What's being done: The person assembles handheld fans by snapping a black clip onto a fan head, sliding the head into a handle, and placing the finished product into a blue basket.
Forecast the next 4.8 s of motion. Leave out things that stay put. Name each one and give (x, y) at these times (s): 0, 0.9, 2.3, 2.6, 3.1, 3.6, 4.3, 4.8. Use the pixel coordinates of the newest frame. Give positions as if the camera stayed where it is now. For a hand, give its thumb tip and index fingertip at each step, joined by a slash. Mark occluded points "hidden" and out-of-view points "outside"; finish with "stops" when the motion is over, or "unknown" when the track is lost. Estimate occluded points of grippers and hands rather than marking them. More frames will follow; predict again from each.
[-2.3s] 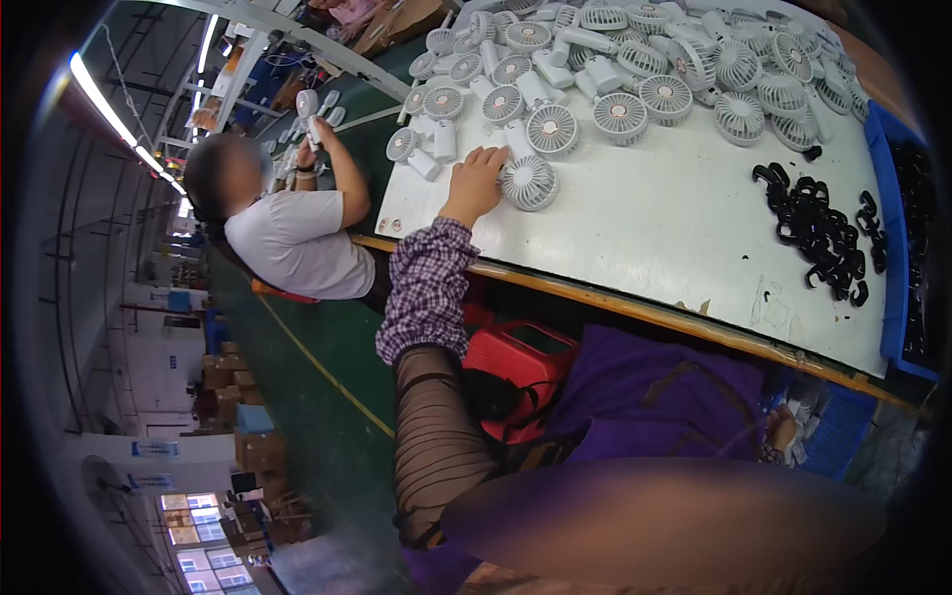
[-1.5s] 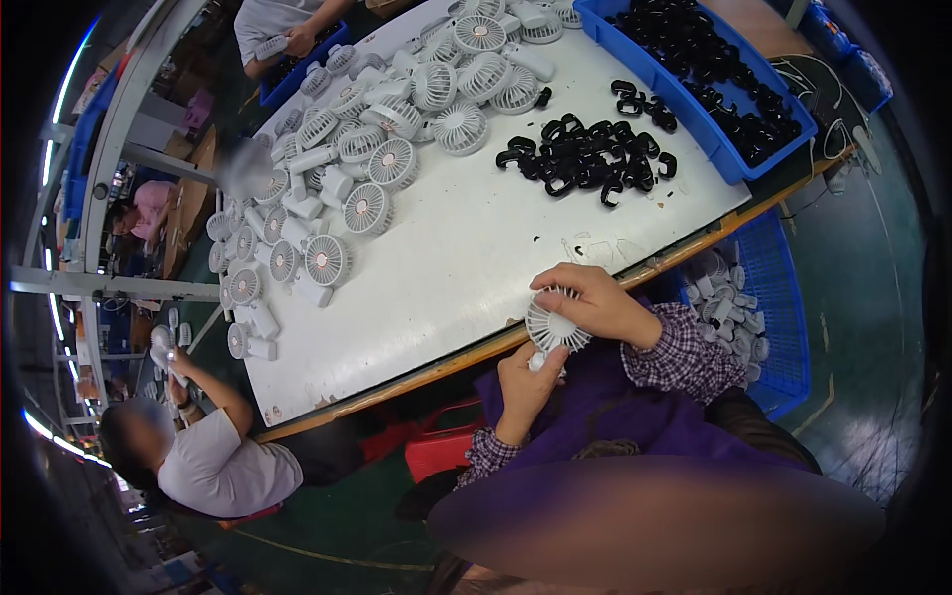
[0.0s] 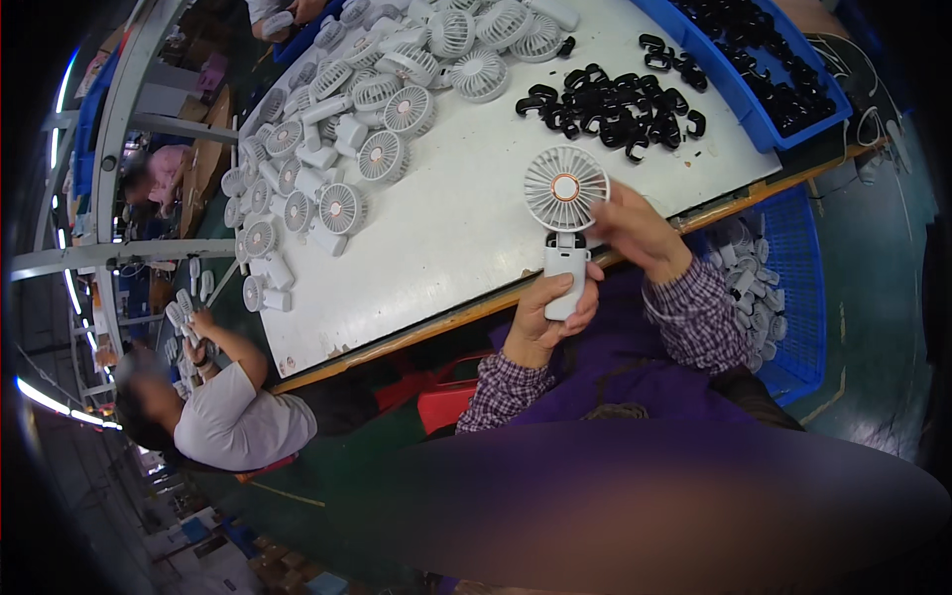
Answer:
white handheld fan: (302, 216) (295, 225) (515, 231) (507, 211) (536, 228) (569, 223) (759, 270) hidden
black plastic clip: hidden hidden (622, 139) (633, 172) (544, 266) (565, 255) hidden hidden
left hand: (560, 274)/(599, 273) (316, 221)/(313, 235) (510, 258)/(528, 255) (521, 239)/(532, 231) (554, 266)/(542, 265) (535, 250)/(606, 274) (351, 225)/(338, 205) (339, 230)/(333, 220)
right hand: (589, 204)/(566, 178) (743, 267)/(739, 273) (626, 151)/(640, 149) (640, 185)/(645, 184) (562, 286)/(571, 293) (563, 203)/(561, 162) (770, 285)/(752, 282) (740, 262)/(733, 261)

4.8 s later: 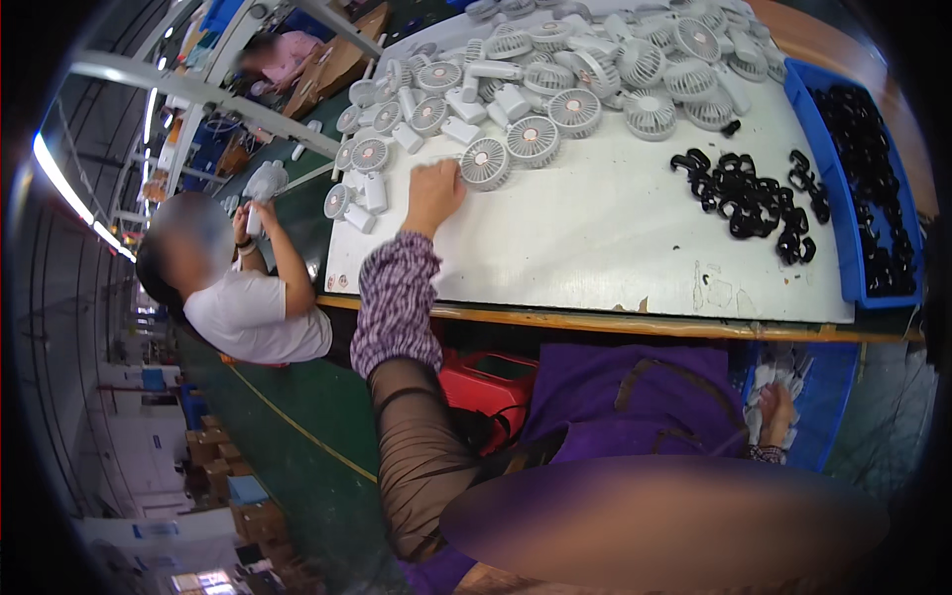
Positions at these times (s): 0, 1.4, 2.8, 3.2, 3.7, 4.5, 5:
white handheld fan: (483, 164) (665, 313) (715, 292) (736, 306) (708, 291) hidden hidden
white handheld fan: hidden (467, 204) (467, 204) (467, 204) (467, 204) (459, 206) (667, 280)
black plastic clip: hidden hidden (691, 310) (723, 333) (696, 325) hidden hidden
left hand: (458, 185)/(457, 173) (635, 326)/(635, 342) (676, 324)/(693, 351) (709, 362)/(724, 390) (685, 354)/(702, 384) (434, 224)/(427, 196) (641, 319)/(633, 278)
right hand: (781, 386)/(775, 382) (752, 304)/(756, 287) (723, 276)/(727, 245) (750, 338)/(719, 304) (719, 323)/(677, 302) (785, 406)/(779, 405) (770, 314)/(754, 290)

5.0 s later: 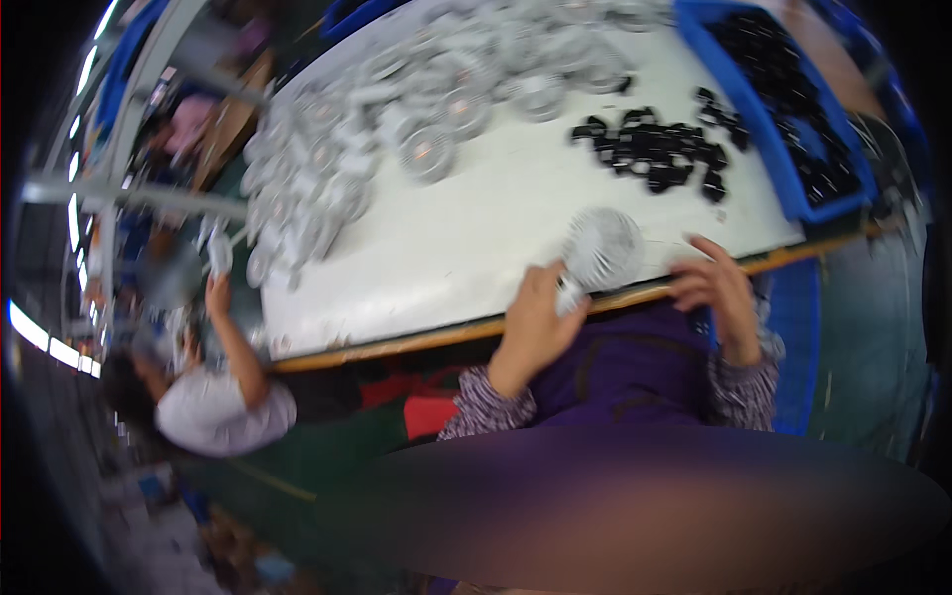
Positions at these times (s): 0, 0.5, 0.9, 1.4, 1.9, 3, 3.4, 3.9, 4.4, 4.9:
white handheld fan: (598, 256) (619, 307) (548, 252) (582, 221) (638, 282) hidden hidden hidden hidden hidden
white handheld fan: (316, 232) (316, 232) (316, 232) (316, 232) (316, 232) (316, 232) (317, 242) (588, 300) (565, 297) (551, 270)
black plastic clip: hidden hidden hidden (614, 245) (611, 305) hidden hidden hidden hidden hidden
left hand: (581, 302)/(563, 263) (603, 331)/(598, 334) (536, 285)/(546, 283) (589, 264)/(588, 258) (593, 275)/(626, 320) (323, 249)/(285, 238) (334, 253)/(298, 242) (570, 277)/(547, 250) (548, 306)/(565, 318) (531, 254)/(579, 301)
right hand: (715, 261)/(692, 241) (631, 282)/(620, 267) (664, 175)/(667, 170) (635, 251)/(636, 253) (664, 257)/(633, 215) (765, 331)/(761, 328) (756, 317)/(752, 316) (598, 264)/(588, 229) (575, 277)/(577, 245) (550, 243)/(540, 210)

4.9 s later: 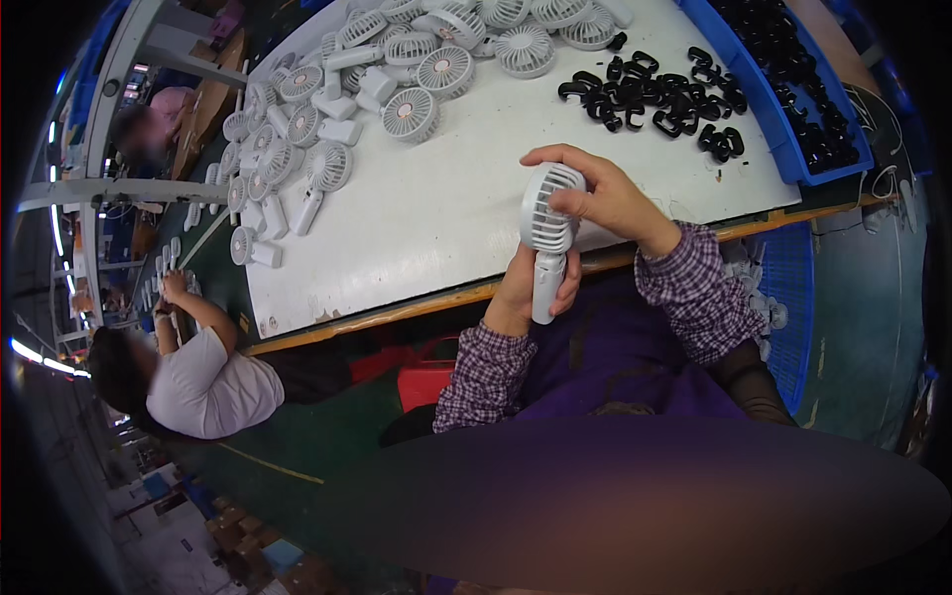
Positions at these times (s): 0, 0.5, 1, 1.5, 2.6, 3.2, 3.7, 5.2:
white handheld fan: (550, 231) (571, 245) (532, 205) (570, 203) (669, 239) hidden hidden hidden
white handheld fan: (409, 115) (409, 115) (409, 115) (409, 115) (409, 115) (425, 109) (627, 253) (624, 227)
black plastic clip: hidden hidden hidden (571, 243) (653, 257) hidden hidden hidden
left hand: (528, 215)/(579, 263) (568, 271)/(571, 282) (537, 236)/(546, 236) (574, 244)/(568, 245) (642, 279)/(664, 300) (403, 120)/(407, 89) (611, 295)/(599, 250) (596, 236)/(641, 283)
right hand: (551, 201)/(538, 167) (572, 215)/(588, 198) (646, 115)/(652, 116) (592, 262)/(594, 265) (685, 267)/(653, 242) (729, 303)/(734, 301) (662, 284)/(669, 210) (643, 210)/(608, 161)

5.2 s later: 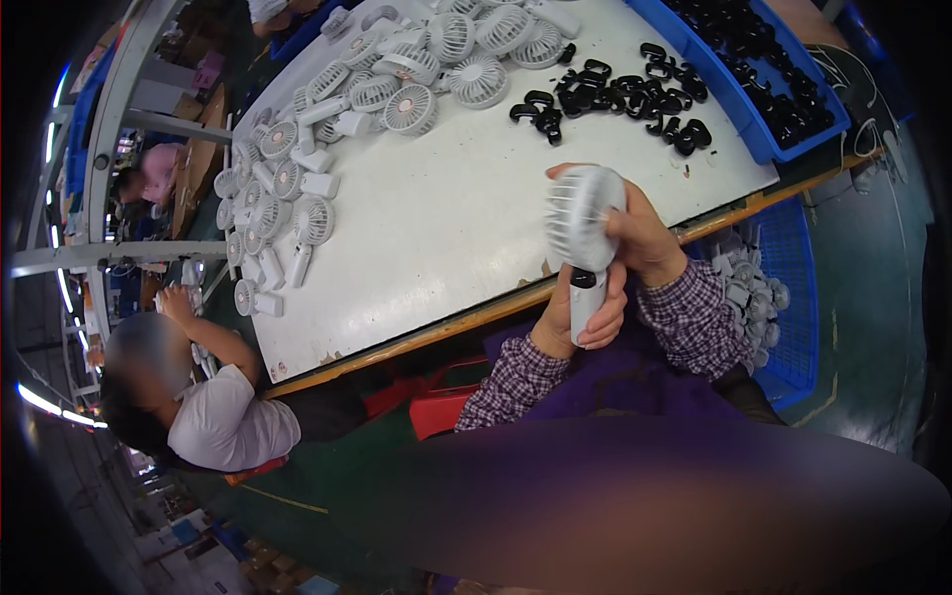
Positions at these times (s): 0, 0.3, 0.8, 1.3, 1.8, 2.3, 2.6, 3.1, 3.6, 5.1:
white handheld fan: (585, 238) (565, 211) (763, 272) hidden hidden hidden hidden hidden hidden hidden
white handheld fan: (309, 229) (309, 229) (309, 229) (350, 220) (595, 264) (546, 238) (564, 204) (582, 229) (603, 224) hidden
white handheld fan: (409, 110) (409, 110) (409, 110) (409, 110) (409, 110) (409, 110) (409, 110) (409, 110) (409, 110) (467, 168)
black plastic clip: (583, 277) (567, 240) (758, 290) hidden hidden hidden hidden hidden hidden hidden
black plastic clip: hidden hidden hidden hidden hidden (702, 131) (710, 127) (569, 268) (591, 249) hidden
left hand: (563, 250)/(614, 290) (562, 273)/(597, 277) (403, 233)/(387, 221) (376, 247)/(349, 240) (586, 296)/(581, 292) (521, 268)/(539, 271) (562, 249)/(566, 240) (588, 268)/(577, 271) (572, 260)/(616, 277) (473, 200)/(446, 180)
right hand: (599, 219)/(562, 175) (587, 223)/(560, 199) (763, 286)/(745, 272) (734, 278)/(728, 276) (584, 259)/(582, 216) (719, 153)/(715, 137) (719, 131)/(714, 132) (612, 260)/(614, 264) (599, 192)/(595, 176) (770, 268)/(770, 260)

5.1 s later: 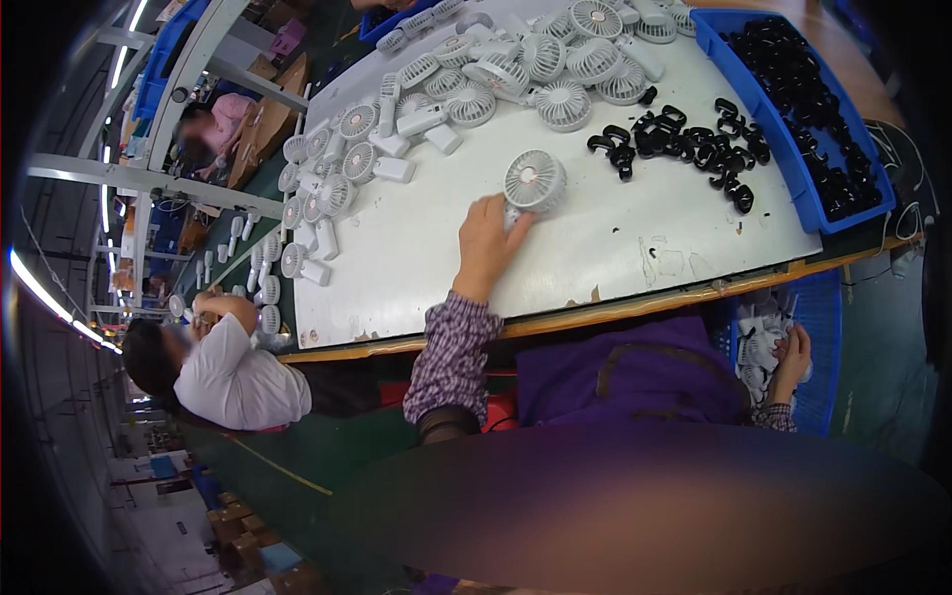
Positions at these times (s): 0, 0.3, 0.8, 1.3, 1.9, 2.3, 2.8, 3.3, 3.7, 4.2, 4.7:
white handheld fan: (530, 187) (642, 316) (538, 277) (518, 256) (570, 261) (613, 246) (757, 313) hidden hidden hidden hidden
white handheld fan: hidden hidden hidden hidden hidden hidden hidden hidden (521, 72) (490, 230) (498, 256)
white handheld fan: (564, 104) (564, 104) (564, 104) (564, 104) (564, 104) (564, 104) (564, 104) (564, 104) (524, 157) (414, 209) (414, 209)
white handheld fan: (503, 74) (503, 74) (503, 74) (503, 74) (503, 74) (503, 74) (503, 74) (479, 91) (460, 105) (444, 131) (444, 131)
black plastic clip: (622, 164) (622, 164) (622, 164) (599, 167) (557, 300) (609, 267) hidden hidden hidden hidden hidden
left hand: (528, 219)/(507, 195) (624, 351)/(640, 341) (524, 290)/(540, 302) (531, 293)/(532, 286) (571, 297)/(570, 298) (596, 283)/(631, 301) (612, 278)/(614, 269) (594, 87)/(578, 36) (551, 145)/(541, 115) (482, 287)/(488, 284) (531, 281)/(528, 270)
right hand: (795, 330)/(796, 323) (656, 318)/(656, 248) (639, 192)/(636, 170) (606, 178)/(609, 178) (646, 234)/(642, 185) (618, 221)/(615, 194) (751, 343)/(738, 295) (748, 361)/(763, 355) (804, 306)/(818, 296) (646, 224)/(634, 189) (526, 310)/(535, 273)

